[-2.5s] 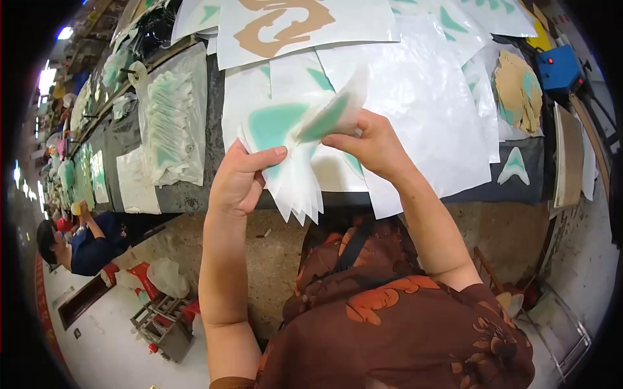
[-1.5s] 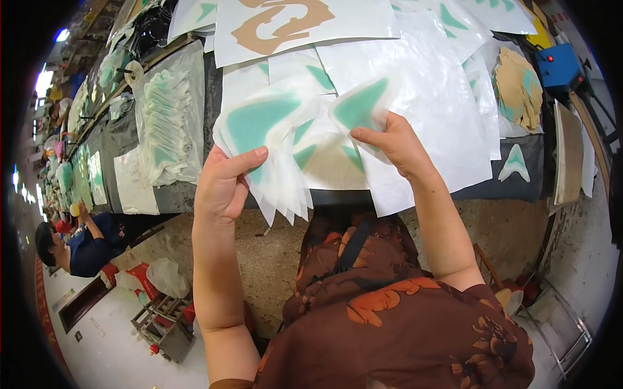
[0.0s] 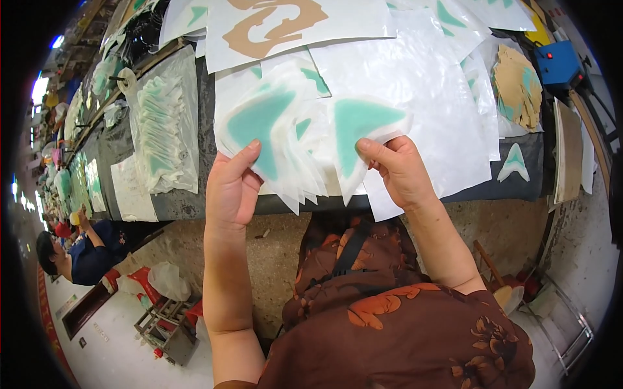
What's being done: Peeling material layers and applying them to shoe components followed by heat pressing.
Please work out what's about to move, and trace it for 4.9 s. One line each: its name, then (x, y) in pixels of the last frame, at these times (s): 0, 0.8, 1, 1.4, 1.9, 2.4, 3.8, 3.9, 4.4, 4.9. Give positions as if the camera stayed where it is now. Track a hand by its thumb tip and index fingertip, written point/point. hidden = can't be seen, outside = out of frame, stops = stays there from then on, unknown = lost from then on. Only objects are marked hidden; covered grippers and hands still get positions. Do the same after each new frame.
stack of green and white V-shaped pieces: (268, 138) (260, 132) (261, 137) (282, 150) (281, 161) (243, 173) (156, 167) stops
green V-shaped piece with white film border: (357, 126) (295, 131) (288, 135) (277, 136) (267, 146) (233, 164) (155, 165) stops
large blank white sheet: (417, 105) (417, 105) (417, 105) (417, 105) (417, 105) (417, 105) (417, 105) (417, 105) (417, 105) (414, 118)
left hand: (254, 143)/(252, 121) (273, 143)/(269, 123) (263, 142)/(268, 125) (269, 149)/(265, 130) (255, 159)/(265, 142) (231, 178)/(230, 159) (158, 187)/(153, 180) (177, 190)/(177, 185) (176, 178)/(177, 175) (292, 177)/(296, 173)
right hand: (362, 143)/(358, 141) (310, 153)/(306, 141) (301, 152)/(301, 146) (309, 138)/(304, 146) (313, 133)/(316, 118) (269, 161)/(273, 142) (165, 163)/(162, 150) (171, 157)/(167, 146) (294, 173)/(300, 164) (401, 195)/(403, 198)

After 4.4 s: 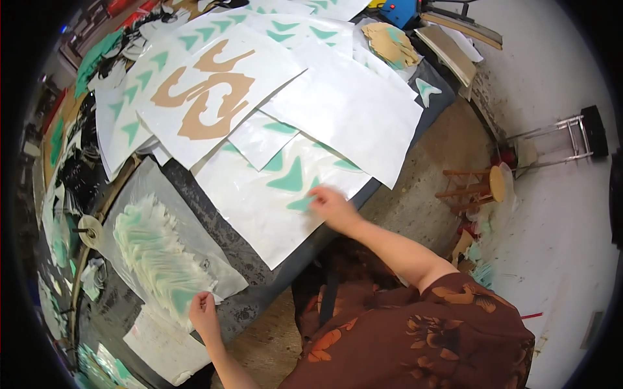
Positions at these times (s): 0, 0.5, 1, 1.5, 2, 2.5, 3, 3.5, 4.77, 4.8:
large blank white sheet: (350, 112) (353, 115) (400, 112) (472, 157) (511, 145) (516, 100) (485, 59) (463, 52) hidden hidden
left hand: (208, 296)/(206, 294) (319, 204)/(317, 202) (320, 133)/(320, 134) (437, 167)/(430, 161) (497, 134)/(490, 131) (496, 85)/(490, 83) (475, 97)/(471, 96) (475, 126)/(470, 126) (374, 59)/(363, 57) (374, 59)/(364, 57)
right hand: (314, 205)/(312, 197) (384, 169)/(386, 171) (442, 164)/(434, 157) (482, 212)/(479, 209) (507, 202)/(504, 201) (522, 151)/(519, 151) (496, 89)/(493, 88) (467, 66)/(465, 70) (406, 61)/(402, 61) (405, 60)/(401, 60)

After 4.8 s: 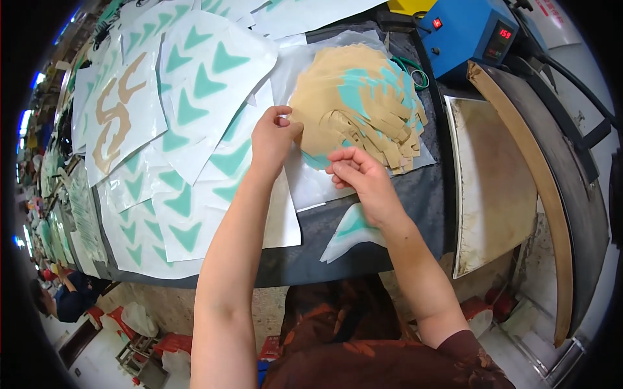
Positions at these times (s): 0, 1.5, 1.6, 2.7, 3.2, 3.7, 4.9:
tan shoe upper with teal patches: (316, 112) (300, 123) (296, 127) (330, 181) (409, 280) (360, 281) (441, 264)
left hand: (300, 126)/(291, 113) (291, 94)/(299, 102) (280, 92)/(294, 96) (336, 208)/(331, 192) (433, 289)/(434, 276) (383, 323)/(383, 273) (459, 284)/(463, 248)
right hand: (337, 165)/(330, 159) (313, 107)/(316, 102) (316, 113)/(320, 109) (392, 216)/(381, 202) (469, 249)/(445, 228) (419, 282)/(380, 275) (493, 247)/(486, 241)

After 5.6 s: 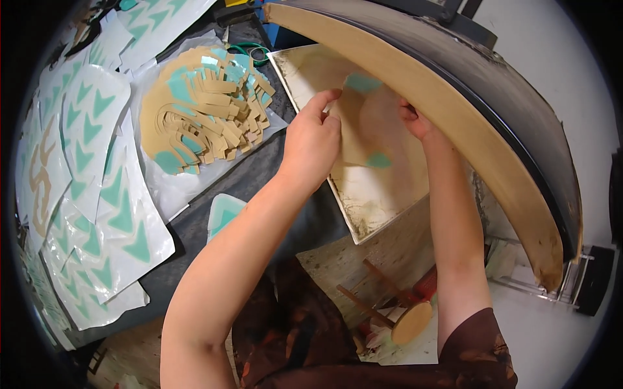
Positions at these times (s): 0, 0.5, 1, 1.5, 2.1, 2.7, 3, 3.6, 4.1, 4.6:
tan shoe upper with teal patches: (350, 119) (328, 87) (326, 80) (329, 75) (327, 70) (329, 72) (334, 71) (330, 86) stops
tan shoe upper with teal patches: (154, 122) (154, 122) (154, 122) (154, 122) (154, 122) (154, 122) (154, 122) (154, 122) (154, 122) (140, 126)
left hand: (333, 119)/(337, 97) (306, 87)/(303, 68) (299, 77)/(303, 69) (301, 80)/(307, 65) (336, 110)/(329, 109) (330, 98)/(315, 92) (334, 91)/(323, 78) (308, 101)/(306, 89) (141, 145)/(142, 138) (147, 134)/(148, 128)
right hand: (404, 91)/(403, 91) (375, 45)/(373, 47) (384, 42)/(379, 45) (382, 51)/(385, 54) (382, 53)/(388, 56) (385, 51)/(389, 54) (390, 56)/(393, 56) (404, 92)/(404, 89) (186, 143)/(184, 131) (172, 105)/(169, 82)

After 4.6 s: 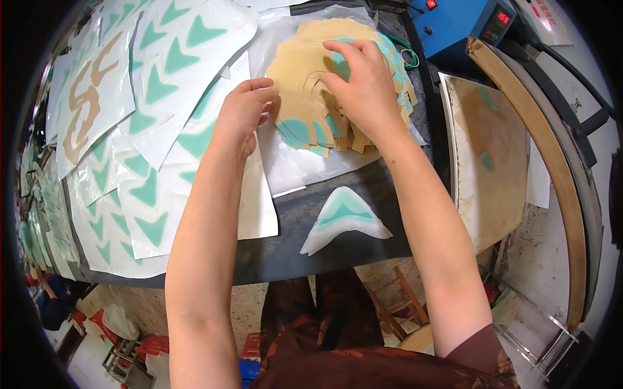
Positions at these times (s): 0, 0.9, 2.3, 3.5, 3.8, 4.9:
tan shoe upper with teal patches: (290, 83) (287, 77) (358, 186) (532, 171) (525, 149) (500, 113)
left hand: (276, 91)/(271, 82) (287, 89)/(272, 66) (310, 170)/(338, 142) (528, 147)/(527, 143) (515, 116)/(512, 109) (503, 98)/(499, 94)
right hand: (329, 75)/(331, 47) (323, 72)/(311, 43) (433, 159)/(413, 138) (522, 201)/(524, 184) (525, 183)/(529, 171) (513, 181)/(520, 175)

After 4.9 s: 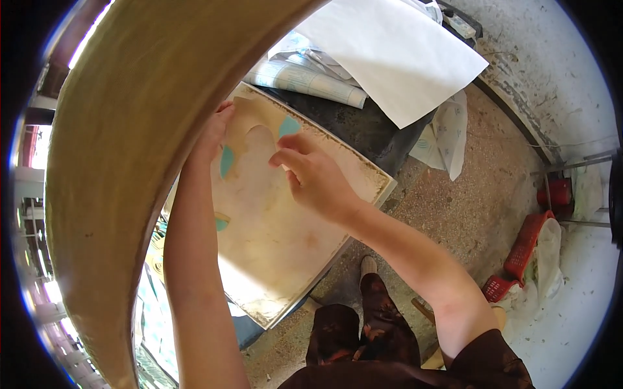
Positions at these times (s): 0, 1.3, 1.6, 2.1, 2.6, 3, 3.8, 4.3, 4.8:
tan shoe upper with teal patches: (248, 119) (257, 118) (272, 138) (286, 138) (273, 123) (271, 128) (273, 130) (294, 182) hidden
left hand: (234, 107)/(236, 105) (225, 174)/(220, 161) (232, 173)/(225, 162) (237, 178)/(233, 172) (233, 187)/(229, 175) (230, 174)/(224, 166) (233, 170)/(226, 159) (213, 164)/(210, 151) (205, 157)/(206, 149)
right hand: (292, 170)/(277, 163) (299, 168)/(291, 164) (288, 177)/(281, 173) (288, 173)/(282, 169) (303, 190)/(297, 175) (298, 209)/(301, 191) (284, 168)/(278, 154) (259, 135)/(258, 128) (269, 132)/(272, 121)

